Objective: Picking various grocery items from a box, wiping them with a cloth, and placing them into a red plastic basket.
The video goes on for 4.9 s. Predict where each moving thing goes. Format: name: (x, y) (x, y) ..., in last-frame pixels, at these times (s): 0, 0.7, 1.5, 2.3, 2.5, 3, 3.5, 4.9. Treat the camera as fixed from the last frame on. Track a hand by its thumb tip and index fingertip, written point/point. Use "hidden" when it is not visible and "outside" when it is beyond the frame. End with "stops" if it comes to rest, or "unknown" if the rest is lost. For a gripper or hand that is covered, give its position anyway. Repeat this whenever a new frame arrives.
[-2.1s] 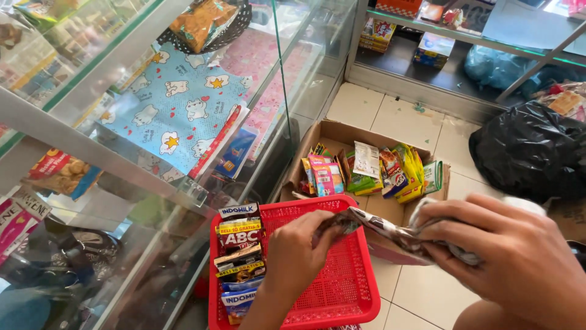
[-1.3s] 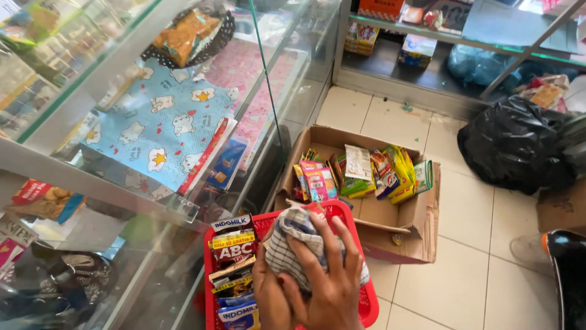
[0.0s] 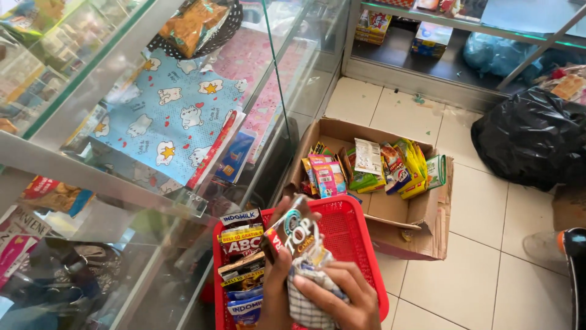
checkered cloth: (314, 289) (337, 269) (327, 288) (329, 280) (336, 274) (385, 275) (387, 218) (383, 251)
brown TOP coffee sachets: (291, 234) (287, 267) (307, 255) (283, 281) (270, 278) (333, 267) (305, 241) (286, 216)
left hand: (284, 252)/(279, 205) (256, 274)/(263, 218) (300, 264)/(309, 227) (269, 302)/(249, 267) (246, 305)/(239, 264) (280, 259)/(274, 226) (267, 245)/(261, 225) (290, 249)/(281, 227)
right hand: (307, 311)/(308, 275) (338, 263)/(335, 237) (322, 278)/(327, 265) (336, 267)/(322, 252) (359, 264)/(349, 237) (376, 263)/(378, 232) (319, 241)/(300, 225) (320, 245)/(325, 234)

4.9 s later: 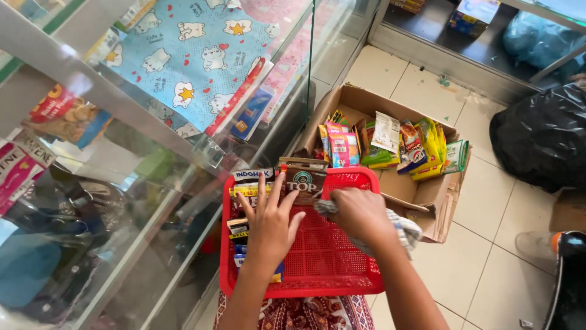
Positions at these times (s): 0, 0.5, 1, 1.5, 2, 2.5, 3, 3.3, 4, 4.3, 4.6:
checkered cloth: (396, 229) (388, 226) (390, 229) (388, 231) (388, 237) (397, 242) (430, 196) (414, 187) (440, 187) (416, 220) (308, 205)
white coffee sachets: (386, 132) (386, 132) (386, 132) (386, 132) (386, 132) (386, 132) (386, 132) (386, 132) (392, 149) (355, 215) (314, 174)
left hand: (302, 214)/(296, 191) (304, 216)/(296, 192) (305, 212)/(298, 189) (307, 217)/(300, 194) (310, 220)/(303, 195) (316, 223)/(310, 198) (342, 244)/(339, 218) (339, 244)/(336, 218) (322, 217)/(317, 188) (354, 247)/(351, 185) (297, 210)/(304, 190)
right hand: (332, 214)/(338, 205) (330, 208)/(329, 189) (325, 205)/(330, 192) (326, 216)/(327, 192) (329, 217)/(327, 193) (330, 215)/(337, 196) (393, 170)/(391, 153) (375, 160)/(372, 148) (420, 169)/(422, 145) (412, 225)/(383, 200) (300, 223)/(309, 188)

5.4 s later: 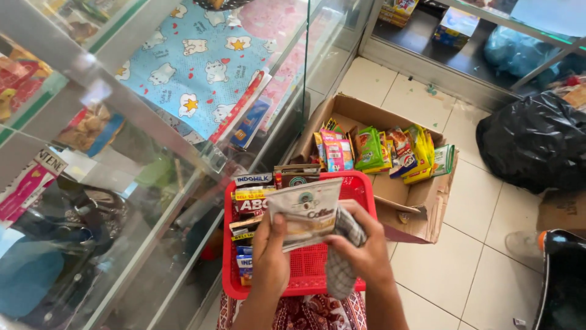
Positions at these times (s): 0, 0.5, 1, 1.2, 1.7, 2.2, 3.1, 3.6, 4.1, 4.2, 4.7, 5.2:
checkered cloth: (343, 252) (326, 245) (358, 206) (326, 236) (321, 262) (339, 256) (373, 231) (374, 229) (372, 218) (374, 220) (380, 245) (401, 194)
white coffee sachets: (304, 213) (317, 209) (317, 222) (284, 208) (311, 212) (328, 216) (330, 215) (297, 195) (300, 190) (301, 190) (302, 188) (301, 182)
left hand: (275, 218)/(287, 200) (293, 227)/(309, 212) (299, 234)/(317, 224) (263, 229)/(269, 206) (308, 250)/(293, 188) (312, 237)/(329, 204) (305, 234)/(304, 203) (280, 215)/(278, 192) (299, 223)/(301, 199) (301, 225)/(304, 201) (303, 224)/(306, 198) (316, 223)/(318, 203)
right hand: (339, 234)/(335, 213) (318, 249)/(321, 227) (352, 209)/(359, 190) (322, 238)/(327, 219) (305, 272)/(315, 244) (338, 254)/(342, 236) (354, 217)/(351, 204) (315, 196)/(318, 188) (314, 193)/(327, 178) (316, 194)/(329, 178) (320, 217)/(331, 203) (394, 168)/(393, 148)

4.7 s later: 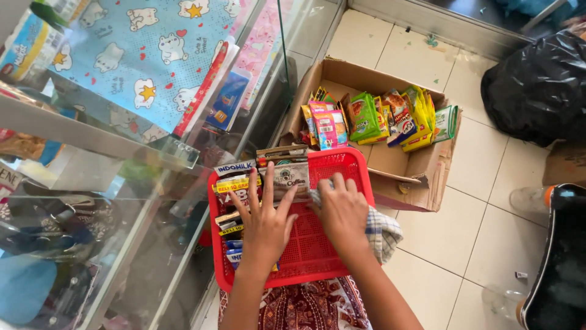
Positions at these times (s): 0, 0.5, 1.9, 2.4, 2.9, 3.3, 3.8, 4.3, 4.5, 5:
checkered cloth: (378, 231) (401, 171) (394, 144) (446, 170) (347, 161) (337, 186) (348, 227) (350, 256) (356, 252) (367, 265)
green Desaku seasoning sachets: (363, 116) (363, 116) (388, 105) (388, 149) (317, 198) (297, 209) (288, 212) (301, 207) (300, 198) (310, 213)
left hand: (296, 214)/(296, 187) (308, 214)/(308, 193) (302, 214)/(304, 193) (319, 205)/(302, 166) (322, 222)/(318, 199) (308, 234)/(301, 208) (291, 235)/(283, 213) (283, 227)/(283, 212) (276, 219)/(273, 205) (289, 228)/(283, 210)
right hand: (313, 205)/(324, 189) (393, 144)/(390, 122) (398, 115)/(410, 112) (431, 144)/(425, 129) (323, 169)/(328, 145) (334, 190)/(339, 172) (337, 203)/(342, 185) (346, 214)/(344, 199) (362, 208)/(362, 193) (352, 231)/(356, 222)

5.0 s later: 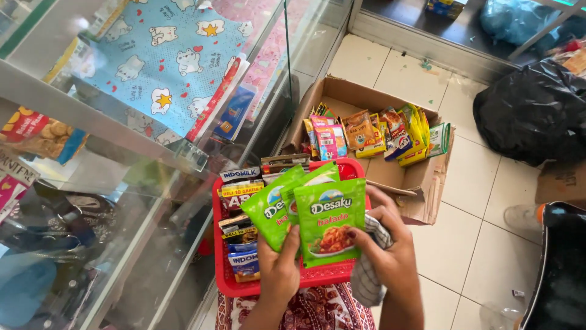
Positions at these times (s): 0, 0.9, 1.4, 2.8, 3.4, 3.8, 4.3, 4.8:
checkered cloth: (368, 266) (403, 253) (339, 234) (336, 267) (346, 243) (349, 266) (380, 219) (335, 254)
green Desaku seasoning sachets: (313, 215) (312, 214) (320, 214) (291, 222) (327, 237) (304, 231) (323, 229) (326, 226)
left hand: (293, 231)/(287, 214) (306, 226)/(299, 204) (322, 246)/(321, 222) (258, 226)/(300, 192) (326, 266)/(337, 204) (301, 253)/(318, 208) (293, 244)/(320, 220) (311, 232)/(351, 214)
right hand: (353, 233)/(357, 225) (391, 252)/(429, 250) (346, 240)/(364, 232) (337, 273)/(343, 262) (341, 264)/(352, 237) (341, 276)/(347, 244) (376, 228)/(381, 209) (325, 280)/(329, 255)

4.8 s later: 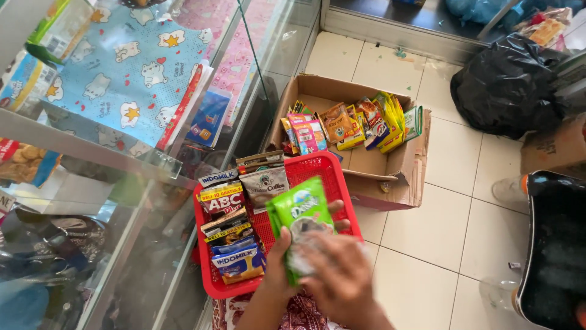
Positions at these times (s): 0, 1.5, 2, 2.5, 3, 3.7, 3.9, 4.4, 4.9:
checkered cloth: (309, 246) (340, 243) (309, 250) (359, 272) (380, 269) (350, 220) (337, 249) (367, 241) (395, 246)
green Desaku seasoning sachets: (301, 220) (292, 237) (277, 231) (299, 229) (307, 233) (327, 228) (303, 212) (305, 217) (316, 227)
left hand: (285, 226)/(327, 206) (270, 234)/(309, 204) (281, 252)/(284, 197) (255, 235)/(279, 213) (285, 232)/(303, 220) (307, 236)/(323, 221) (274, 221)/(299, 206) (284, 221)/(293, 203) (276, 217)/(298, 203)
right hand: (302, 272)/(303, 247) (321, 260)/(337, 229) (278, 282)/(308, 230) (356, 230)/(355, 216) (363, 225)/(366, 215) (341, 242)/(343, 223) (329, 259)/(324, 247) (348, 250)/(343, 240) (384, 255)/(378, 254)

